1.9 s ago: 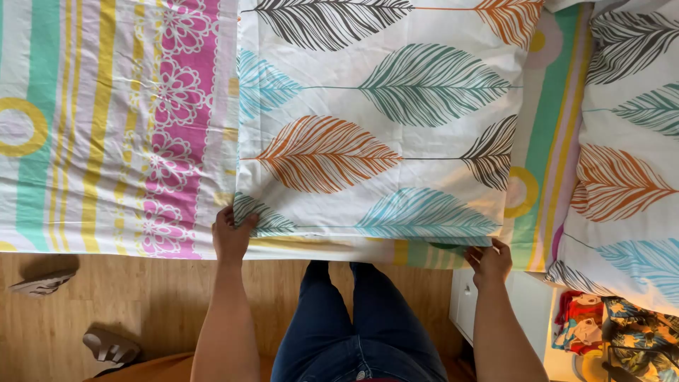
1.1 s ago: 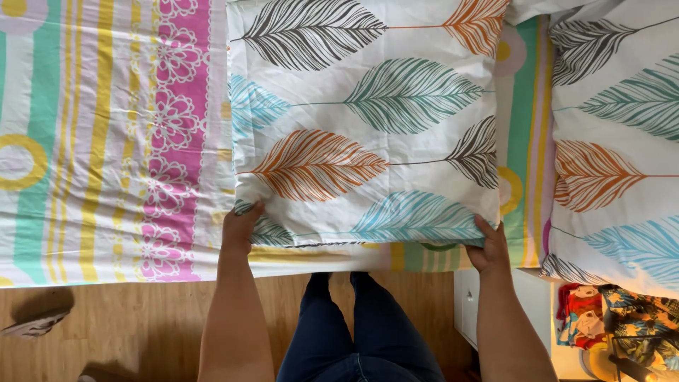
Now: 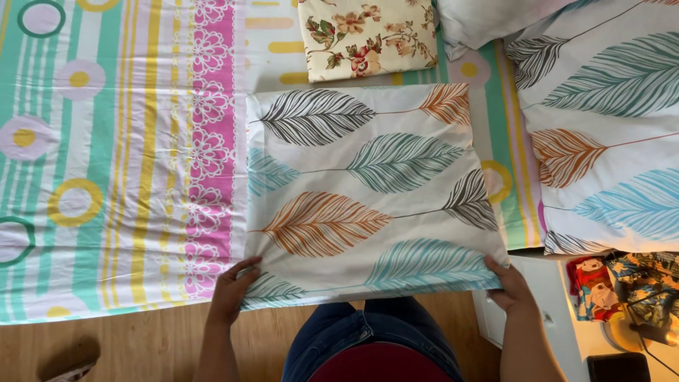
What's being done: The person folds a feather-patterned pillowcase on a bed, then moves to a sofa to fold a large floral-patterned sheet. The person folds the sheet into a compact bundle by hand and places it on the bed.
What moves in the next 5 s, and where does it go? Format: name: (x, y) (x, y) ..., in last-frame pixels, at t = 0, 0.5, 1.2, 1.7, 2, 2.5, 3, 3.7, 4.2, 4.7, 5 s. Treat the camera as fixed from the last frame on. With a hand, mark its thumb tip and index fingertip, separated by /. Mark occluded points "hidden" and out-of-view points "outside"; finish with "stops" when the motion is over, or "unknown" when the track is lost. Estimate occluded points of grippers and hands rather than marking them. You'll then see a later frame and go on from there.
white feather-patterned pillowcase: (366, 193) (364, 197) (363, 197) (361, 190) (367, 177) (354, 172) (326, 178) (303, 176) (291, 174) (292, 161) (288, 162)
left hand: (257, 272)/(259, 260) (260, 278)/(260, 268) (259, 278)/(263, 263) (401, 271)/(391, 217) (452, 260)/(447, 207) (438, 249)/(440, 230) (358, 261)/(353, 252) (285, 267)/(286, 260) (262, 269)/(261, 268) (245, 248)/(240, 248) (262, 231)/(241, 236)
right hand: (488, 256)/(484, 254) (473, 268)/(478, 266) (470, 264)/(480, 261) (444, 249)/(451, 224) (448, 225)/(441, 209) (461, 131)/(454, 151) (380, 90)/(379, 92) (260, 105)/(266, 106) (286, 161)/(274, 148) (357, 163)/(358, 160) (328, 161)/(325, 146)

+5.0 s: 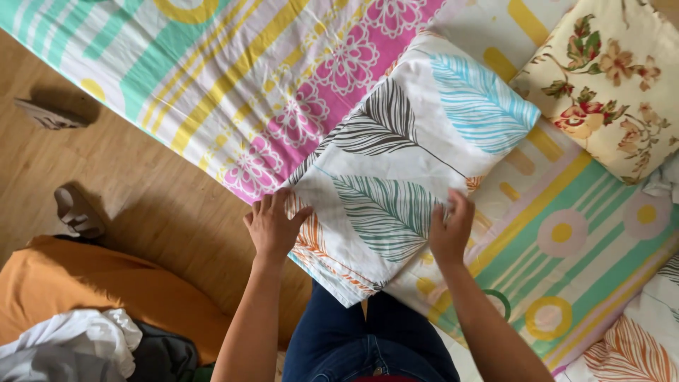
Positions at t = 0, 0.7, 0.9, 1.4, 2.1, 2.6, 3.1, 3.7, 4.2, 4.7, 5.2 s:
white feather-patterned pillowcase: (401, 170) (374, 181) (391, 191) (417, 213) (433, 215) (455, 219) (447, 207) (456, 218) (438, 207) (446, 206) (442, 202)
left hand: (311, 209)/(288, 191) (362, 260)/(364, 243) (415, 306)/(430, 282) (399, 261)/(416, 232) (441, 304)/(438, 289) outside/(519, 371) outside/(484, 351) outside (470, 364)/(445, 360) (513, 340)/(516, 325) (489, 296)/(493, 267)
right hand: (436, 207)/(449, 192) (389, 142)/(384, 119) (483, 189)/(490, 151) (518, 275)/(551, 264) (519, 244)/(491, 249) outside (653, 252)/outside (663, 249)/outside (591, 280)/(560, 275) (537, 314)/(528, 309) (550, 331)/(534, 332)

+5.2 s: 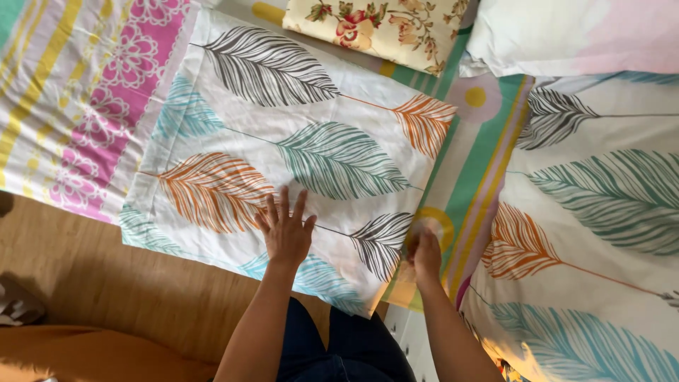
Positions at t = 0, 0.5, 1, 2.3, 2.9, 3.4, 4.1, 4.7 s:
white feather-patterned pillowcase: (292, 161) (307, 170) (307, 170) (294, 180) (306, 69) (304, 167) (299, 162) (297, 154)
left hand: (315, 218)/(304, 190) (243, 202)/(237, 173) (255, 198)/(260, 173) (176, 137)/(179, 150) outside (159, 175)/(161, 171) (177, 124)/(166, 131) (174, 123)/(162, 124)
right hand: (424, 232)/(414, 240) (371, 230)/(389, 207) (265, 208)/(274, 182) (394, 214)/(392, 217) (552, 172)/(553, 149) (391, 257)/(404, 261) (413, 199)/(417, 203) (412, 190)/(414, 190)

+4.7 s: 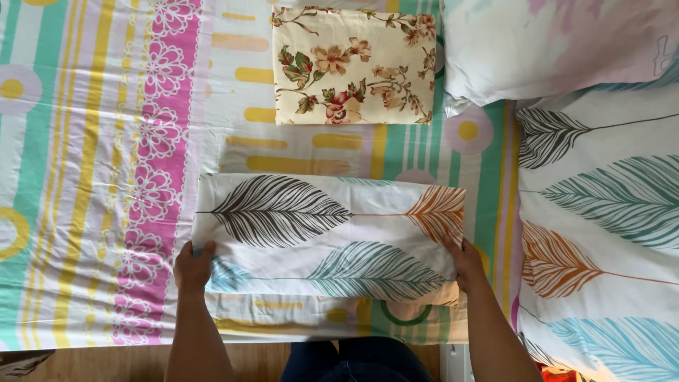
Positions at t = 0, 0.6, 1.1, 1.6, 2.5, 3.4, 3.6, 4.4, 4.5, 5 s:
white feather-patterned pillowcase: (331, 236) (336, 226) (336, 226) (336, 226) (334, 225) (377, 240) (363, 242) (362, 235) stops
left hand: (213, 242)/(200, 244) (363, 283)/(370, 257) (274, 262)/(278, 233) (289, 187)/(280, 159) (350, 198)/(343, 187) (305, 269)/(308, 258) (287, 286)/(281, 279) (291, 307)/(296, 269) (304, 314)/(320, 288) (327, 274)/(345, 247)
right hand: (448, 237)/(447, 233) (389, 271)/(404, 247) (369, 277)/(387, 255) (360, 283)/(365, 291) (352, 283)/(353, 277) (407, 326)/(406, 314) (362, 329)/(362, 323) (354, 355)/(383, 341) (343, 344)/(362, 321) (364, 308)/(379, 283)

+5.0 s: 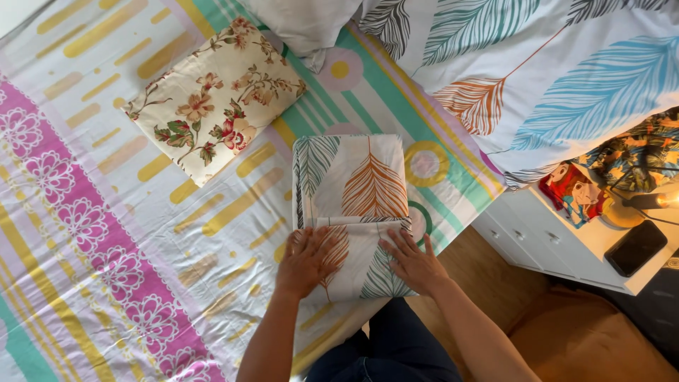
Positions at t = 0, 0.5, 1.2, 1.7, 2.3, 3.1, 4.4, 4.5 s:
white feather-patterned pillowcase: (352, 218) (357, 233) (365, 249) (362, 234) (362, 234) (360, 232) (364, 226) (364, 227)
left hand: (338, 266)/(335, 236) (298, 271)/(325, 251) (309, 253)/(310, 241) (303, 230)/(301, 231) (304, 194)/(296, 206) (299, 191)/(294, 194) (315, 230)/(294, 228) (316, 233)/(301, 234)
right hand: (388, 268)/(384, 241) (418, 282)/(388, 253) (424, 243)/(413, 247) (413, 219)/(421, 215) (403, 180)/(411, 193) (400, 182)/(405, 179) (399, 221)/(424, 204) (409, 225)/(426, 225)

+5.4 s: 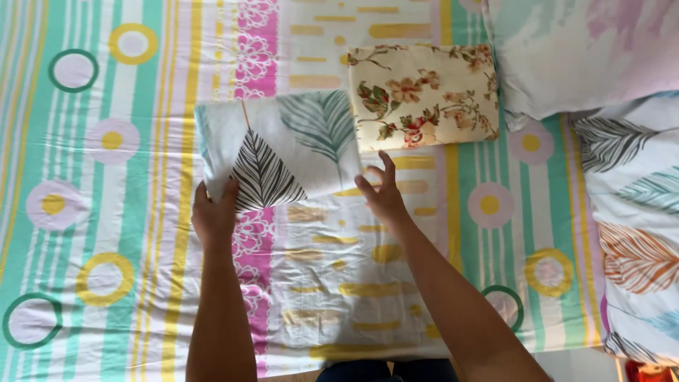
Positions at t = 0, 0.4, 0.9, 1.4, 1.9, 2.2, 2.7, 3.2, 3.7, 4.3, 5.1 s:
white feather-patterned pillowcase: (278, 149) (258, 154) (258, 154) (255, 160) (250, 158) (254, 159) (251, 158) (257, 164) (252, 158) (252, 158) hidden
left hand: (236, 182)/(215, 181) (312, 287)/(302, 255) (279, 229)/(279, 231) (216, 199)/(215, 209) (269, 122)/(253, 106) (293, 102)/(278, 105) (282, 104)/(278, 106) (293, 102)/(292, 106) (244, 150)/(224, 142) (348, 331)/(351, 314) outside
right hand: (357, 179)/(381, 154) (392, 295)/(392, 281) (383, 265)/(383, 257) (336, 172)/(336, 168) (319, 165)/(319, 165) (317, 167)/(320, 176) (308, 158)/(320, 174) (323, 169)/(324, 176) (294, 183)/(292, 158) (389, 352)/(398, 312) outside

